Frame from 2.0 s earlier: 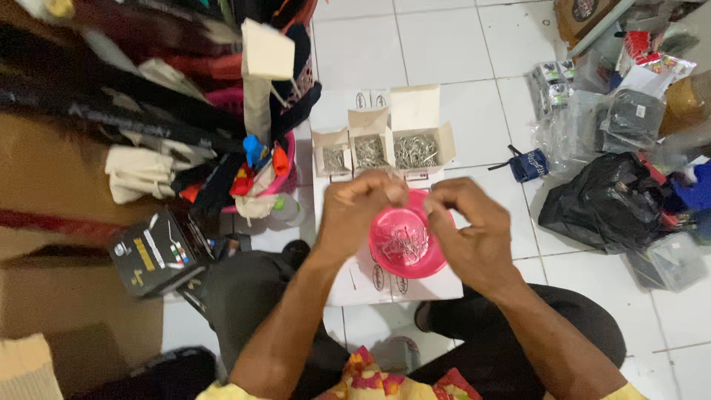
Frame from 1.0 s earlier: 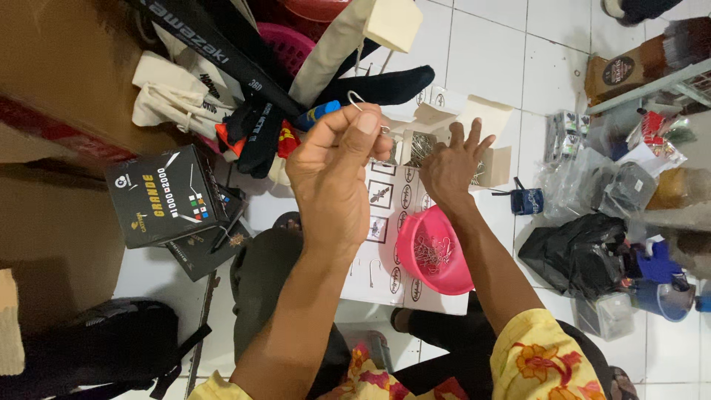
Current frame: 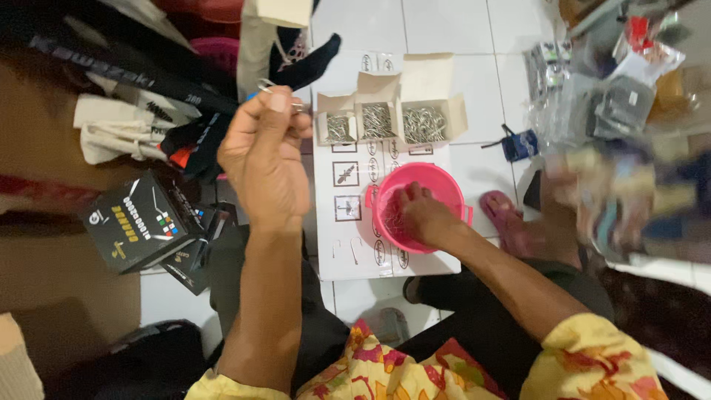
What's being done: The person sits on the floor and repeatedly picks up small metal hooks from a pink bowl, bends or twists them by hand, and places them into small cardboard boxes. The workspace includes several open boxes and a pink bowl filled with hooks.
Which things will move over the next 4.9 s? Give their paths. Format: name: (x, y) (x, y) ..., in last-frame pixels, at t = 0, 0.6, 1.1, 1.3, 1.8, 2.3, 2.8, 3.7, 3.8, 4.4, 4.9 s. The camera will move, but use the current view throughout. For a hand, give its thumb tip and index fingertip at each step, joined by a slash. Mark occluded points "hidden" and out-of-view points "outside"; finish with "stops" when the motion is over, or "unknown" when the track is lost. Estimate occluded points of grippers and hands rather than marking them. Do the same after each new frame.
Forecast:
silver fishing hook: (280, 96) (281, 97) (407, 169) (440, 194) (440, 175) (443, 168) (445, 165) (199, 98) (194, 97) (159, 96) (184, 93)
silver fishing hook: hidden hidden (442, 194) (465, 184) (478, 145) (455, 172) (458, 169) (385, 165) (368, 148) hidden hidden
left hand: (279, 100)/(282, 93) (282, 102)/(283, 97) (410, 163)/(411, 161) (446, 189)/(444, 188) (443, 166)/(439, 166) (448, 165)/(445, 168) (447, 167)/(450, 164) (198, 101)/(202, 90) (190, 101)/(199, 91) (157, 103)/(168, 89) (181, 103)/(189, 91)
right hand: (404, 225)/(404, 198) (402, 214)/(402, 218) (451, 185)/(440, 188) (475, 180)/(466, 180) (478, 153)/(478, 143) (461, 170)/(459, 167) (467, 176)/(467, 179) (388, 168)/(386, 170) (366, 152)/(369, 155) (336, 121)/(342, 120) (406, 180)/(409, 191)

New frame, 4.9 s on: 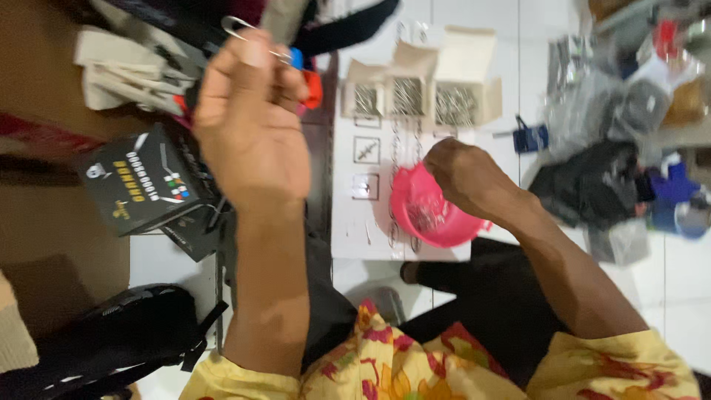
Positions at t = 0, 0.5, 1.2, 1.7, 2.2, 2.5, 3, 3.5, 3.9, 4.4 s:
silver fishing hook: (256, 41) (352, 58) (469, 164) (492, 187) (482, 167) (486, 169) (497, 175) (408, 86) (267, 65) (236, 54)
silver fishing hook: hidden hidden (516, 171) (560, 189) (551, 180) (519, 191) (520, 187) (511, 158) (392, 122) hidden
left hand: (253, 52)/(258, 39) (355, 64)/(354, 58) (476, 157)/(471, 159) (492, 188)/(491, 188) (489, 169)/(480, 167) (493, 172)/(482, 172) (505, 177)/(494, 177) (414, 85)/(411, 97) (266, 61)/(270, 57) (231, 52)/(240, 44)
right hand: (441, 167)/(445, 179) (421, 190)/(417, 185) (524, 173)/(516, 176) (577, 198)/(552, 204) (553, 197)/(551, 188) (518, 199)/(524, 192) (531, 190)/(521, 191) (522, 170)/(521, 175) (388, 131)/(394, 132) (365, 98)/(371, 96)

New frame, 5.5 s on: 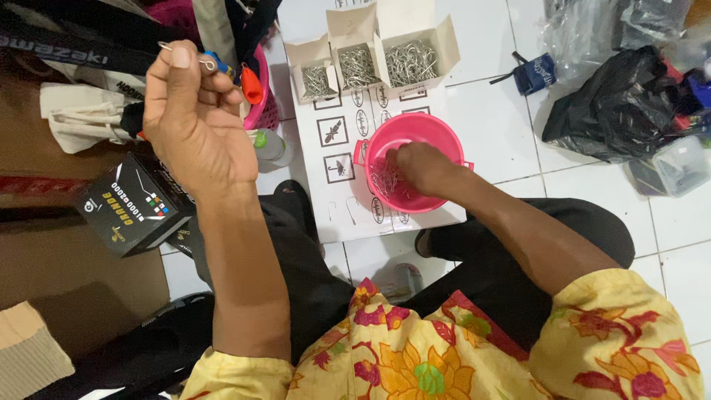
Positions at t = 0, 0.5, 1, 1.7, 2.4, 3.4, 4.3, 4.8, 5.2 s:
silver fishing hook: (187, 56) (191, 57) (193, 57) (204, 56) (217, 55) (420, 146) (421, 155) (414, 144) (432, 139)
silver fishing hook: hidden hidden hidden hidden hidden (429, 152) (442, 149) (456, 140) (453, 115)
left hand: (180, 53)/(185, 54) (186, 56)/(187, 55) (189, 54)/(192, 56) (198, 54)/(202, 53) (214, 52)/(217, 56) (418, 143)/(420, 141) (420, 153)/(424, 152) (416, 141)/(418, 141) (433, 144)/(434, 145)
right hand: (409, 173)/(395, 164) (393, 180)/(375, 161) (410, 156)/(402, 154) (417, 166)/(404, 166) (405, 163)/(406, 169) (449, 149)/(440, 155) (461, 147)/(452, 148) (468, 142)/(461, 139) (455, 125)/(447, 126)

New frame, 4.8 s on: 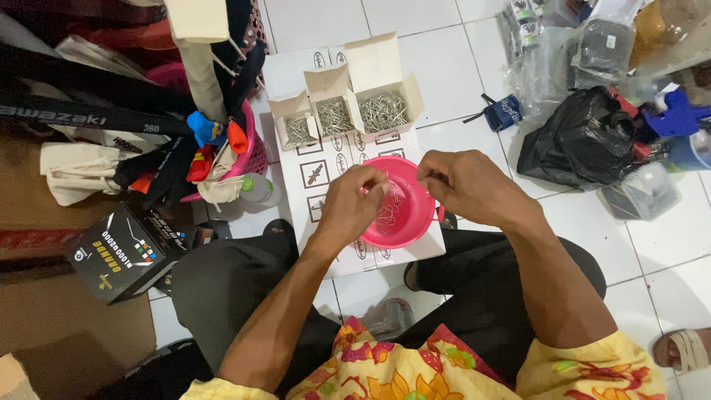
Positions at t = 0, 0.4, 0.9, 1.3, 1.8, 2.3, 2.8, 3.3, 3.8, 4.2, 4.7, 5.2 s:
silver fishing hook: (384, 187) (398, 182) (387, 168) (378, 164) (369, 159) (374, 162) (373, 164) (374, 166) (167, 114) (133, 125) (141, 122) (151, 108)
silver fishing hook: (420, 182) (410, 163) (394, 161) (386, 169) (384, 163) (381, 172) (380, 174) (385, 173) (373, 136) hidden hidden hidden
left hand: (385, 184)/(387, 184) (399, 187)/(400, 187) (392, 171)/(393, 170) (379, 162)/(382, 160) (368, 158)/(372, 158) (377, 165)/(378, 162) (374, 162)/(374, 161) (378, 168)/(376, 163) (164, 118)/(172, 107) (130, 130)/(142, 117) (139, 128)/(152, 116) (158, 118)/(166, 109)
right hand: (430, 184)/(424, 181) (412, 171)/(406, 172) (396, 159)/(395, 156) (390, 176)/(388, 169) (390, 168)/(391, 172) (387, 174)/(384, 177) (386, 181)/(382, 175) (388, 177)/(383, 175) (369, 138)/(365, 138) (332, 111)/(333, 110) (345, 116)/(349, 114) (376, 200)/(363, 189)

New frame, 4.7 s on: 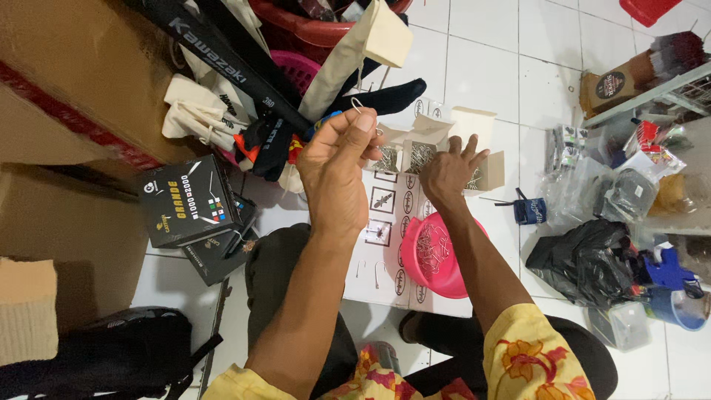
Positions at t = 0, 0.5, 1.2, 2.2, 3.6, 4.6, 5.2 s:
silver fishing hook: (366, 116) (372, 107) (403, 126) (491, 232) (507, 218) (508, 218) (495, 206)
silver fishing hook: hidden hidden hidden (509, 237) (526, 223) (529, 231) (516, 220)
left hand: (369, 122)/(369, 114) (378, 118)/(378, 112) (406, 132)/(406, 124) (499, 232)/(494, 229) (513, 217)/(512, 210) (515, 219)/(518, 215) (499, 205)/(497, 204)
right hand: (433, 164)/(435, 164) (428, 247)/(418, 232) (430, 253)/(434, 242) (520, 244)/(510, 237) (523, 232)/(533, 215) (535, 238)/(525, 252) (519, 226)/(518, 226)

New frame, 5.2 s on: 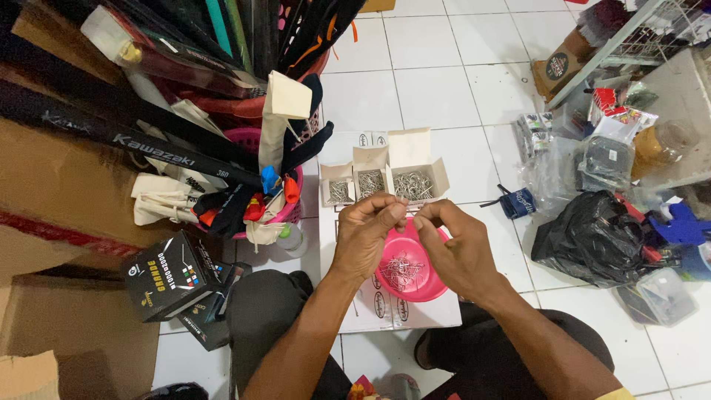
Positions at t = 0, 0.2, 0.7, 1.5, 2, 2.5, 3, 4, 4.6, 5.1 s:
silver fishing hook: (399, 209) (402, 212) (407, 216) (288, 166) (259, 167) (265, 171) (303, 173) (382, 213) (420, 239) (421, 244)
silver fishing hook: hidden hidden hidden hidden hidden hidden hidden (419, 260) (430, 247) (444, 238)
left hand: (400, 207)/(401, 206) (405, 211)/(407, 207) (409, 216)/(409, 210) (288, 169)/(292, 162) (258, 172)/(264, 163) (262, 175)/(270, 166) (301, 176)/(306, 169) (387, 209)/(385, 208) (421, 241)/(421, 240) (421, 246)/(422, 242)
right hand: (417, 221)/(418, 221) (417, 218)/(418, 222) (421, 226)/(421, 230) (403, 209)/(405, 210) (381, 181)/(380, 180) (381, 187)/(384, 187) (404, 271)/(398, 250) (426, 253)/(422, 255) (443, 249)/(437, 251) (451, 242)/(443, 243)

